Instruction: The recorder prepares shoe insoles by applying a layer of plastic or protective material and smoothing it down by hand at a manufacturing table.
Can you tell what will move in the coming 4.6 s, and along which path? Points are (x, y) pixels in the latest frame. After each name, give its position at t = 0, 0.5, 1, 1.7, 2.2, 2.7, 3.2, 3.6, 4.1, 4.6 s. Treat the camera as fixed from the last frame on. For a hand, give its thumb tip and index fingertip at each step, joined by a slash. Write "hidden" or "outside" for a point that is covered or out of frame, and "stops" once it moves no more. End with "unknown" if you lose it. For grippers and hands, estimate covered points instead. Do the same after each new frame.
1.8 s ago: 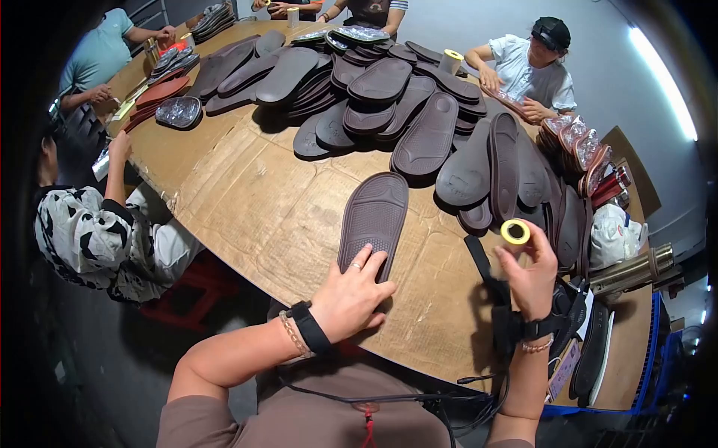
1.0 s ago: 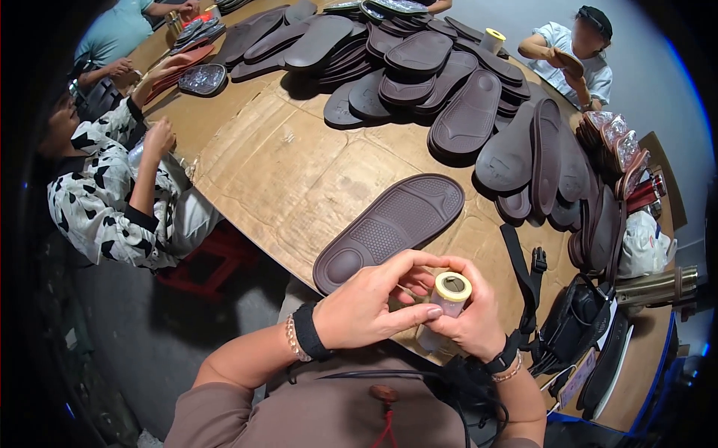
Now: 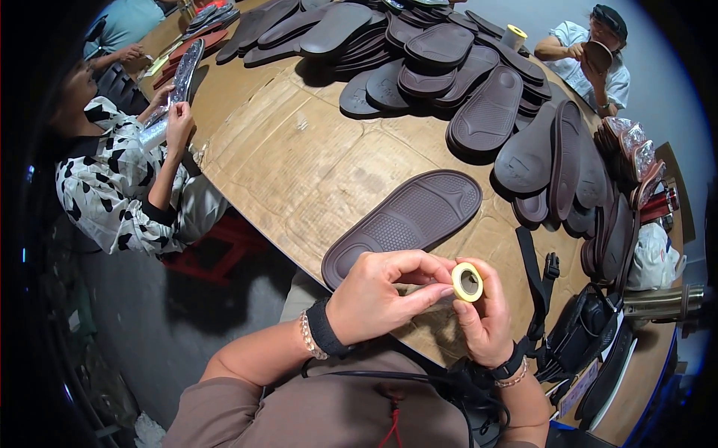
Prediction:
dark brown shoe sole: (402, 223) (402, 223) (402, 223) (402, 223) (402, 223) (409, 238) (393, 281) (390, 276) stops
plastic film roll with yellow tape edge: (460, 287) (473, 285) (473, 285) (472, 292) (477, 308) (478, 309) (487, 317) stops
left hand: (441, 291)/(444, 277) (456, 290)/(461, 269) (460, 294)/(461, 273) (454, 277)/(451, 270) (447, 280)/(447, 285) (396, 246)/(388, 202) (369, 289)/(398, 265) (415, 309)/(433, 273) (422, 299)/(422, 285) (424, 305)/(420, 298)
right hand: (452, 304)/(461, 260) (458, 302)/(476, 260) (458, 300)/(478, 260) (453, 305)/(472, 264) (467, 293)/(478, 264) (463, 298)/(469, 275) (461, 313)/(481, 286) (454, 308)/(476, 280) (451, 316)/(475, 284) (442, 329)/(471, 290)

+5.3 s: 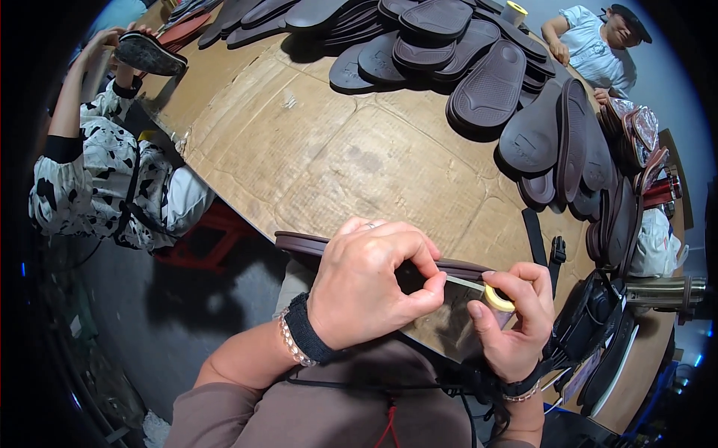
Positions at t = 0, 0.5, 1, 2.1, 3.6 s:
left hand: (429, 282)/(418, 277) (427, 285)/(419, 281) (425, 285)/(418, 282) (433, 280)/(421, 275) (427, 278)/(428, 259)
right hand: (467, 306)/(489, 276) (478, 293)/(497, 289) (477, 288)/(498, 286) (480, 285)/(498, 288) (481, 287)/(497, 279)

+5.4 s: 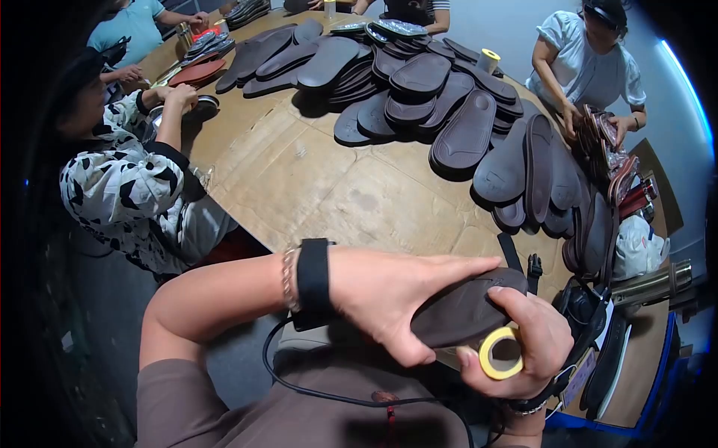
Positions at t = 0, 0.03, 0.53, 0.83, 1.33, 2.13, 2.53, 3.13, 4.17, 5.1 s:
dark brown shoe sole: (443, 315) (445, 311) (452, 271) (451, 269) (451, 269) (476, 260) (465, 268) (461, 266) (460, 287) (431, 275)
plastic film roll with yellow tape edge: (500, 354) (504, 347) (533, 292) (546, 278) (547, 280) (555, 285) (565, 269) (554, 265) (571, 270) (520, 284)
left hand: (420, 351)/(493, 260) (419, 353)/(499, 261) (437, 312)/(492, 226) (442, 311)/(493, 221) (443, 308)/(489, 218) (471, 309)/(516, 204) (471, 314)/(499, 221) (466, 314)/(499, 218) (454, 347)/(496, 232) (438, 338)/(478, 246)
right hand: (460, 348)/(497, 289) (459, 346)/(496, 288) (494, 309)/(529, 253) (500, 275)/(546, 250) (507, 274)/(549, 253) (516, 295)/(559, 226) (538, 256)/(572, 228) (526, 250)/(560, 229) (534, 273)/(568, 239) (471, 299)/(518, 252)

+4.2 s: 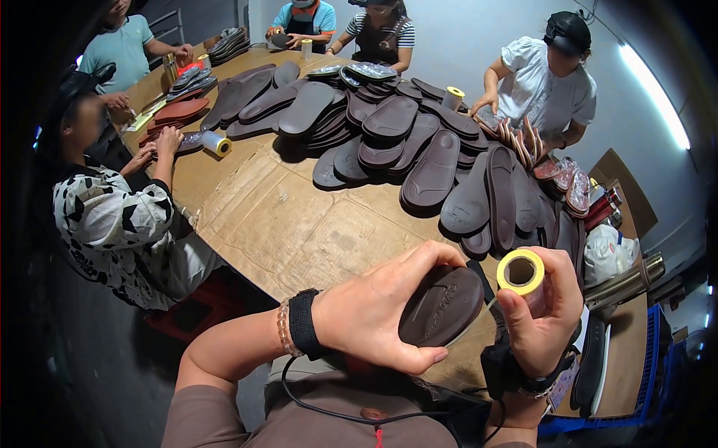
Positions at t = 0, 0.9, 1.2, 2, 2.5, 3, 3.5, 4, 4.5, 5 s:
dark brown shoe sole: (432, 308) (406, 301) (396, 303) (390, 306) (384, 309) (382, 300) (384, 294) (384, 296) (385, 291) (384, 287)
plastic film roll with yellow tape edge: (526, 282) (483, 300) (472, 303) (479, 300) (455, 312) (431, 317) (440, 316) (437, 309) (416, 324) (425, 308)
left hand: (433, 358)/(459, 260) (418, 354)/(444, 273) (413, 356)/(434, 274) (396, 369)/(430, 292) (393, 381)/(421, 280) (385, 366)/(407, 280) (375, 362)/(401, 285) (374, 359)/(401, 288) (380, 351)/(395, 300) (369, 348)/(390, 295)
right hand: (492, 289)/(523, 258) (443, 317)/(480, 274) (440, 324)/(468, 274) (433, 321)/(476, 274) (417, 332)/(449, 290) (395, 335)/(429, 293) (413, 331)/(437, 295) (410, 317)/(437, 289) (398, 333)/(413, 295) (400, 315)/(425, 292)

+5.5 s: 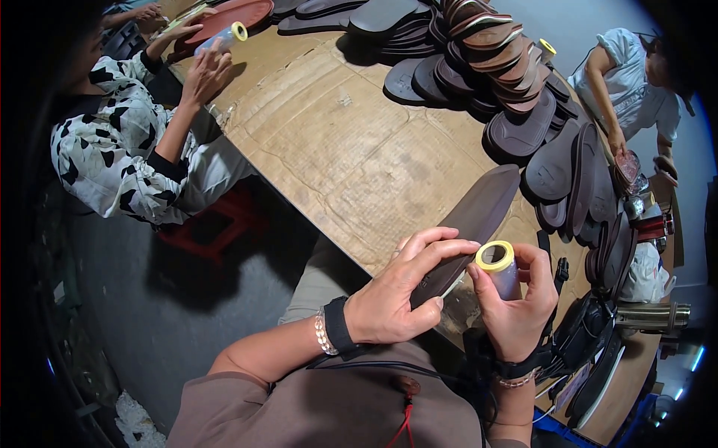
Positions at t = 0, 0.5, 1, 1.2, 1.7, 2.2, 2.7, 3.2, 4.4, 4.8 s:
plastic film roll with yellow tape edge: (499, 271) (498, 270) (493, 267) (491, 265) (511, 252) (504, 251) (500, 236) (515, 226) (510, 230) (526, 212)
right hand: (471, 268)/(506, 252) (468, 266)/(505, 251) (465, 268)/(493, 243) (479, 269)/(489, 245) (482, 254)/(514, 234) (476, 248)/(511, 233) (481, 237)/(510, 215) (485, 230)/(511, 207) (502, 222)/(508, 209) (503, 211)/(528, 199)

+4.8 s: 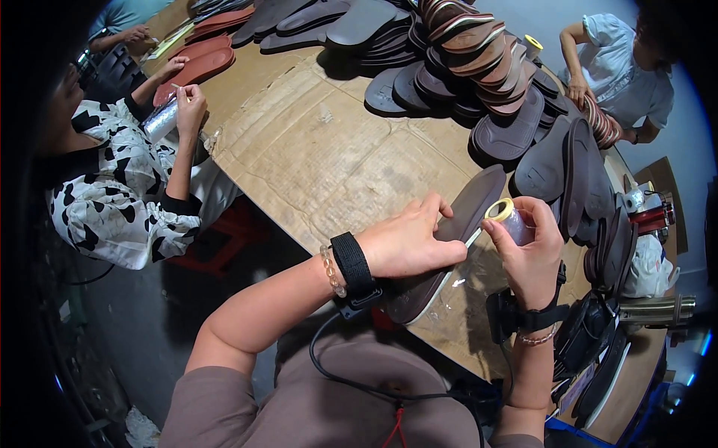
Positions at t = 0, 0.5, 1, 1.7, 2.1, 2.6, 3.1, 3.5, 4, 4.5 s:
dark brown shoe sole: (444, 243) (442, 243) (444, 242) (440, 249) (428, 287) (426, 289) (428, 290) (428, 289) (426, 287) (425, 283)
plastic film roll with yellow tape edge: (510, 222) (503, 224) (501, 224) (499, 230) (486, 270) (490, 270) (508, 246) (504, 248) (501, 247) (498, 249)
left hand: (458, 250)/(438, 217) (455, 251)/(438, 217) (455, 248)/(438, 215) (474, 239)/(467, 184) (448, 281)/(455, 220) (449, 284)/(456, 222) (451, 287)/(456, 226) (452, 285)/(456, 225) (460, 269)/(457, 209) (470, 259)/(486, 192)
right hand: (487, 222)/(513, 208) (480, 225)/(510, 210) (479, 225)/(509, 209) (476, 229)/(508, 211) (465, 276)/(491, 248) (474, 280)/(483, 252) (485, 249)/(511, 229) (484, 250)/(511, 230) (476, 250)/(509, 231) (480, 251)/(505, 225)

